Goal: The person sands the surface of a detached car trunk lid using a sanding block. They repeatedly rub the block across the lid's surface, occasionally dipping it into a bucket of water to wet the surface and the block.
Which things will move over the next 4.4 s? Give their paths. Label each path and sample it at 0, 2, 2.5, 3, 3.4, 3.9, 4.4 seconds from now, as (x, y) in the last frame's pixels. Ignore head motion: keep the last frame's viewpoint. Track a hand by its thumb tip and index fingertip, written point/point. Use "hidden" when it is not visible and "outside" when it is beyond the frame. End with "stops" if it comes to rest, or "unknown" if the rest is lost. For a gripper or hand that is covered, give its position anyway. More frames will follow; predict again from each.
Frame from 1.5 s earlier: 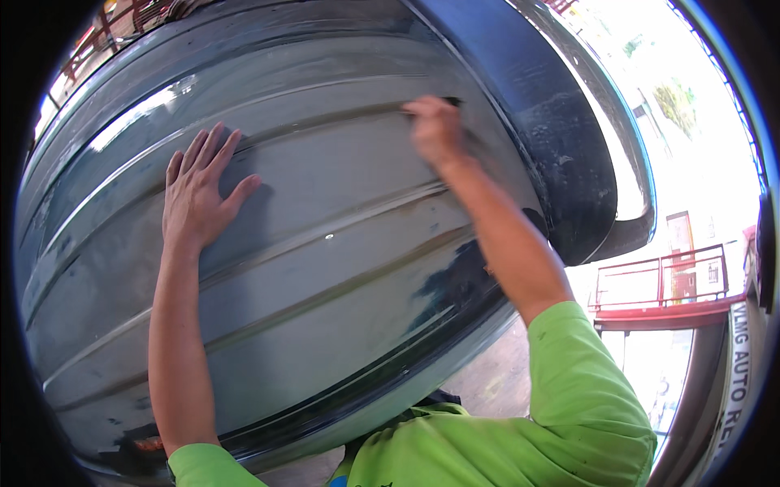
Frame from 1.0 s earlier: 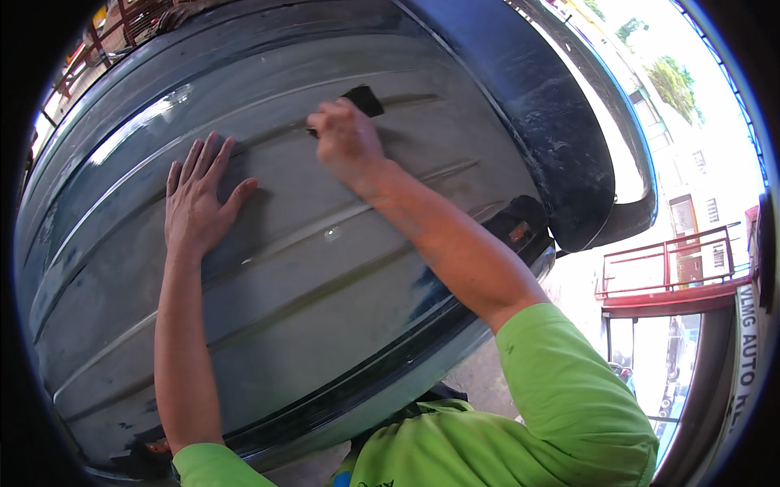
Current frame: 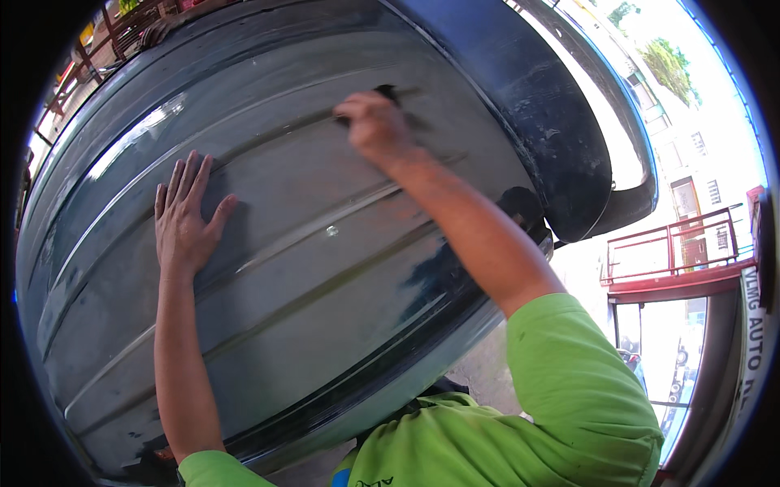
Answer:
black sanding block wrapped in sandpaper: (379, 97) (156, 210) (151, 205) (214, 162) (138, 209) (138, 210) (154, 199)
left hand: (233, 196)/(205, 154) (94, 368)/(80, 356) (95, 366)/(78, 352) (101, 366)/(78, 353) (99, 365)/(77, 353) (99, 358)/(78, 352) (97, 357)/(76, 352)
right hand: (345, 116)/(331, 114) (135, 246)/(139, 246) (135, 242)/(139, 242) (202, 194)/(195, 193) (136, 250)/(137, 247) (118, 246)/(123, 250) (131, 250)/(139, 253)

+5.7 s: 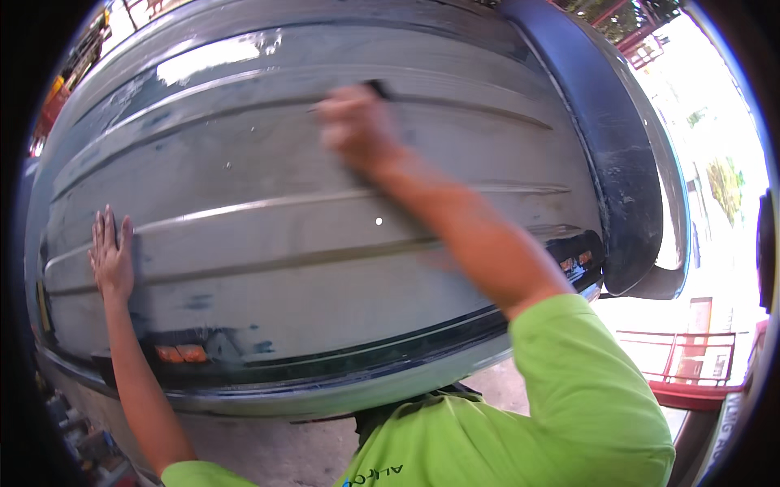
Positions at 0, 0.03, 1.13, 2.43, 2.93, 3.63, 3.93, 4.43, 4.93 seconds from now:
black sanding block wrapped in sandpaper: (374, 91) (417, 95) (410, 91) (288, 81) (265, 90) (384, 90) (344, 88) (420, 93) (301, 95)
right hand: (301, 113)/(293, 104) (338, 106)/(330, 97) (340, 97)/(349, 109) (251, 112)/(261, 119) (223, 118)/(230, 122) (320, 105)/(323, 114) (350, 99)/(349, 104) (329, 99)/(336, 104) (260, 114)/(268, 111)

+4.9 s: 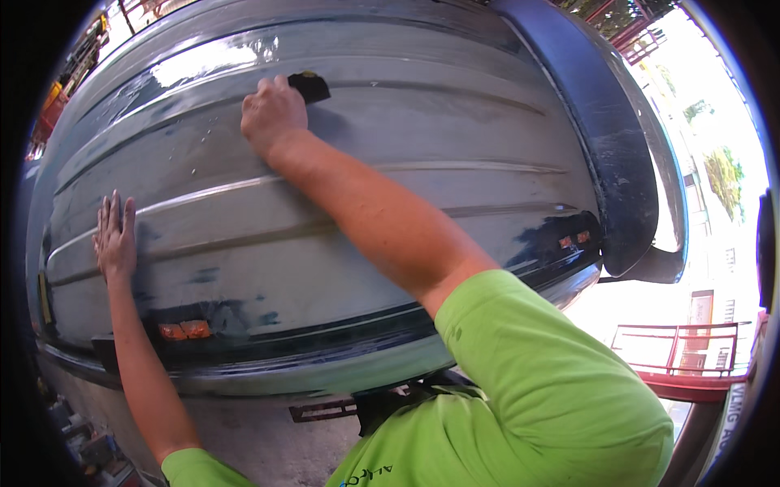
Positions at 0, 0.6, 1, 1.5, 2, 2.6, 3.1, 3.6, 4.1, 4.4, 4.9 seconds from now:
black sanding block wrapped in sandpaper: (306, 89) (272, 87) (447, 113) (486, 150) (557, 177) (579, 197) (542, 184) (537, 175) (560, 181) (380, 211) (415, 322)
right hand: (267, 107)/(274, 105) (239, 113)/(243, 116) (397, 115)/(409, 117) (425, 150)/(438, 149) (514, 171)/(513, 173) (541, 185)/(538, 184) (518, 187)/(515, 188) (517, 176)/(513, 172) (505, 168)/(504, 165) (350, 267)/(350, 248) (421, 337)/(422, 297)

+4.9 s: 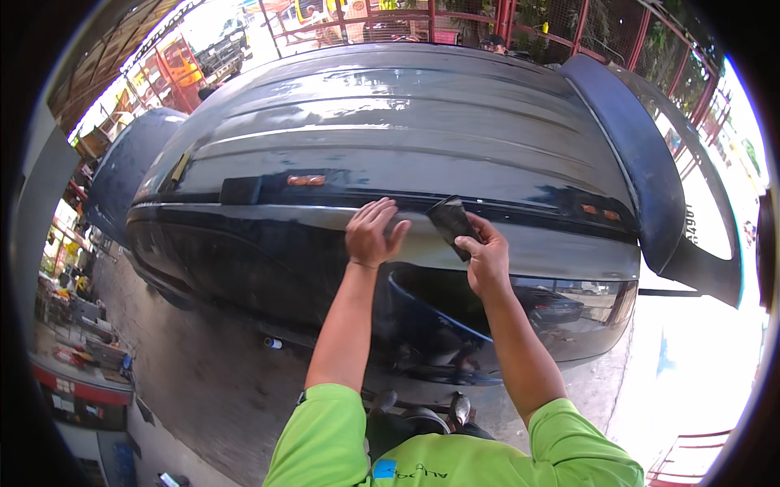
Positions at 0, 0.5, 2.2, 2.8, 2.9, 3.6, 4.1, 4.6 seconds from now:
black sanding block wrapped in sandpaper: (453, 225) (381, 301) (390, 432) (576, 198) (610, 145) hidden hidden (558, 211)
left hand: (406, 219)/(394, 208) (388, 278)/(385, 273) unknown
right hand: (455, 235)/(462, 210) (370, 305)/(390, 280) (401, 432)/(399, 427) (578, 205)/(574, 202) (603, 149)/(599, 149) (573, 215)/(580, 201) (569, 222)/(577, 204) (558, 218)/(561, 195)

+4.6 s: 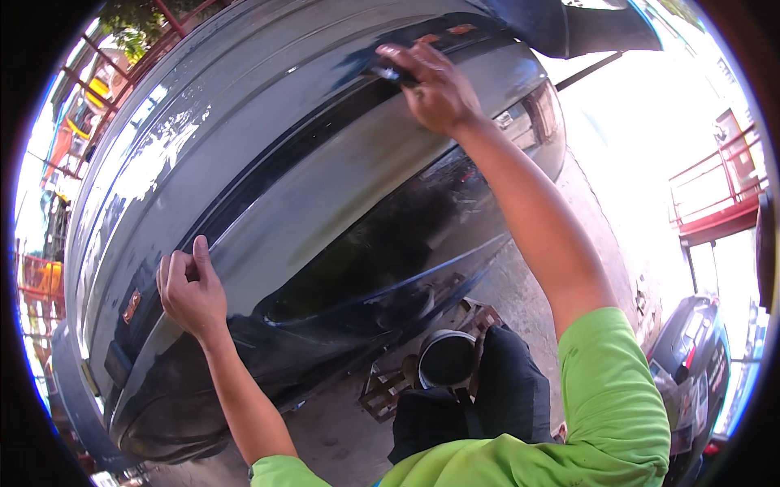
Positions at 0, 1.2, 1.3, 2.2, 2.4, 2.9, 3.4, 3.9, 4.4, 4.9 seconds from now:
black sanding block wrapped in sandpaper: (390, 71) (411, 122) (413, 124) (431, 132) (424, 132) outside (319, 3) outside (321, 4) outside
left hand: (200, 237)/(194, 272) (243, 119)/(222, 108) (265, 82)/(229, 78) (412, 87)/(397, 54) (409, 83)/(395, 54) (409, 72)/(392, 43) stops
right hand: (399, 78)/(379, 50) (411, 128)/(400, 92) (412, 132)/(402, 95) (429, 135)/(421, 109) (425, 133)/(415, 107) outside (323, 7)/(327, 3) outside outside outside/(326, 1)

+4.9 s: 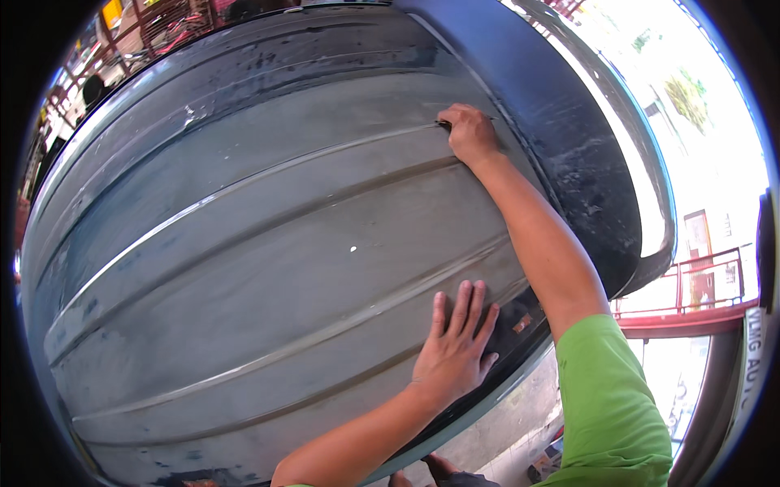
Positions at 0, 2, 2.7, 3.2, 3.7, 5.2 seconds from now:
black sanding block wrapped in sandpaper: (445, 123) (382, 140) (276, 171) (233, 178) (252, 170) (215, 204)
left hand: (495, 355)/(494, 306) (500, 349)/(500, 307) (497, 345)/(497, 297) (480, 327)/(482, 288) (497, 327)/(498, 292) (511, 340)/(501, 294)
right hand: (427, 117)/(422, 123) (351, 142)/(350, 145) (220, 193)/(223, 197) (222, 166)/(230, 167) (223, 187)/(225, 192) (175, 232)/(174, 235)

